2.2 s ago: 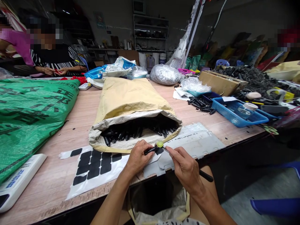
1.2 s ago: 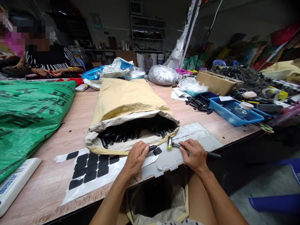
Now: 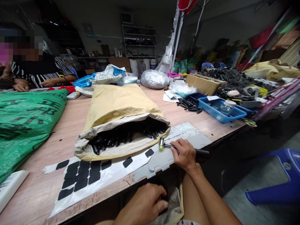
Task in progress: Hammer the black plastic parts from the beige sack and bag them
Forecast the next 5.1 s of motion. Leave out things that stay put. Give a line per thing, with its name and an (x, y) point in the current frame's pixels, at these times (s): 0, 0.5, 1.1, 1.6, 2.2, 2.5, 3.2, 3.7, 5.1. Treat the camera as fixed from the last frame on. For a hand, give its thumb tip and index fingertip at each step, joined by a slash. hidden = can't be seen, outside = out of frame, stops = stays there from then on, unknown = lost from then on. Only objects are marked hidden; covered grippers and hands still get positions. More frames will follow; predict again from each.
small yellow-tipped mallet: (181, 148) (182, 147) (180, 149) (171, 159) (178, 152) (188, 148) stops
left hand: (165, 205)/(168, 200) (149, 130)/(146, 129) (146, 157)/(145, 154) (145, 156)/(146, 154) (145, 153)/(145, 154) (144, 153)/(145, 154) (144, 157)/(145, 155) (144, 157)/(145, 156) (155, 199)/(159, 194)
right hand: (173, 147)/(171, 144) (173, 147)/(171, 144) (173, 147)/(168, 143) (166, 154)/(156, 148) (170, 148)/(166, 143) (178, 141)/(175, 138) (149, 154)/(151, 158) (149, 157)/(150, 154) (172, 142)/(173, 137)

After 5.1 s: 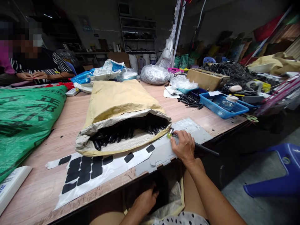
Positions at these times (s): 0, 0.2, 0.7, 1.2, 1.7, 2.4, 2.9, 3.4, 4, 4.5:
small yellow-tipped mallet: (190, 143) (190, 143) (191, 142) (193, 145) (175, 157) (169, 159) (183, 143) stops
left hand: (157, 192)/(160, 187) (165, 199)/(167, 193) (133, 134)/(129, 137) (144, 150)/(143, 146) (144, 152)/(145, 148) (142, 153)/(145, 149) (141, 147)/(144, 149) (142, 150)/(145, 152) (163, 202)/(165, 193) (145, 131)/(147, 127)
right hand: (173, 137)/(174, 133) (173, 137)/(174, 133) (173, 137)/(174, 133) (181, 138)/(179, 136) (163, 149)/(158, 143) (157, 150)/(151, 144) (172, 140)/(169, 137) stops

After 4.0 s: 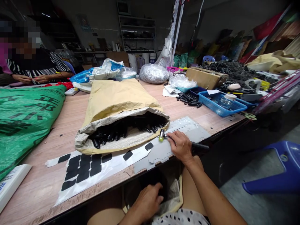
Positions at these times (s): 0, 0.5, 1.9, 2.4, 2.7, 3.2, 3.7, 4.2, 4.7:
small yellow-tipped mallet: (182, 141) (182, 141) (172, 150) (171, 153) (166, 154) (185, 139) stops
left hand: (161, 199)/(163, 190) (143, 129)/(146, 126) (145, 147)/(145, 147) (145, 147)/(146, 147) (144, 148)/(146, 148) (143, 144)/(145, 144) (143, 143)/(145, 145) (154, 195)/(156, 192) (151, 131)/(155, 126)
right hand: (170, 138)/(167, 135) (169, 138)/(167, 135) (162, 144)/(156, 139) (160, 145)/(154, 140) (155, 148)/(148, 143) (173, 135)/(170, 133) stops

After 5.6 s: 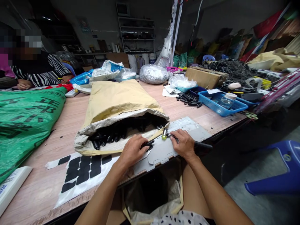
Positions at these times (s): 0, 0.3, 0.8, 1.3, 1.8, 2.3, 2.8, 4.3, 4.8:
small yellow-tipped mallet: (185, 140) (185, 140) (170, 153) (172, 151) (185, 141) (186, 141) (186, 141) (179, 147) (171, 154)
bunch of black plastic parts: (147, 144) (146, 145) (143, 146) (145, 145) (146, 144) (166, 190) hidden hidden hidden
left hand: (147, 147)/(148, 144) (145, 148)/(146, 145) (146, 148)/(147, 144) (144, 149)/(147, 144) (143, 142)/(145, 146) (161, 185)/(166, 186) (166, 185)/(170, 183) (148, 149)/(149, 146) (147, 149)/(148, 149)
right hand: (172, 137)/(170, 134) (172, 137)/(169, 134) (159, 146)/(153, 140) (160, 143)/(155, 137) (172, 138)/(169, 134) (172, 138)/(169, 134) (172, 137)/(169, 134) (168, 142)/(162, 134) (157, 148)/(151, 142)

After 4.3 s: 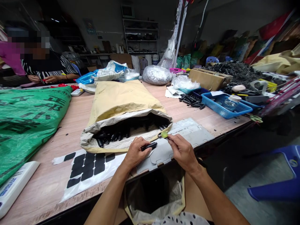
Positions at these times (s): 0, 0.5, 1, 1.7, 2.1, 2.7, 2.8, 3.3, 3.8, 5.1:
small yellow-tipped mallet: (182, 147) (174, 154) (188, 143) (188, 142) (187, 142) (187, 142) (188, 142) (187, 142) (187, 145) (184, 142)
bunch of black plastic parts: (149, 146) (146, 147) (149, 146) (154, 151) hidden hidden hidden hidden hidden hidden
bunch of black plastic parts: hidden hidden hidden hidden hidden hidden hidden (144, 128) (149, 146) (148, 144)
left hand: (151, 148)/(153, 146) (151, 148)/(152, 148) (151, 146)/(152, 146) (155, 153)/(156, 152) (158, 194)/(159, 186) (145, 122)/(145, 118) (143, 121)/(143, 117) (146, 130)/(145, 128) (150, 147)/(151, 144) (150, 145)/(151, 145)
right hand: (171, 142)/(166, 134) (161, 147)/(155, 141) (175, 139)/(171, 137) (174, 140)/(171, 137) (175, 140)/(171, 137) (175, 140)/(171, 137) (174, 140)/(172, 137) (175, 140)/(172, 137) (174, 141)/(170, 137) (172, 139)/(168, 137)

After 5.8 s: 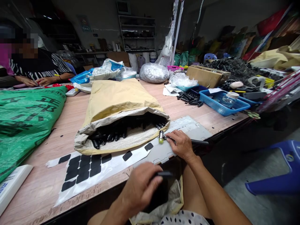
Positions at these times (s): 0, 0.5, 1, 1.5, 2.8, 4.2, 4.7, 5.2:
small yellow-tipped mallet: (182, 139) (182, 140) (182, 140) (182, 140) (179, 147) (182, 142) stops
bunch of black plastic parts: hidden hidden hidden (146, 145) (146, 145) (165, 188) hidden hidden
left hand: (161, 176)/(163, 174) (167, 200)/(169, 194) (146, 126)/(142, 127) (147, 147)/(147, 143) (147, 147)/(147, 145) (164, 190)/(164, 191) (165, 195)/(167, 193) (126, 134)/(123, 137)
right hand: (168, 139)/(166, 136) (168, 138)/(166, 136) (168, 139)/(166, 136) (168, 138)/(166, 136) (164, 138)/(160, 134) (168, 139)/(166, 136) stops

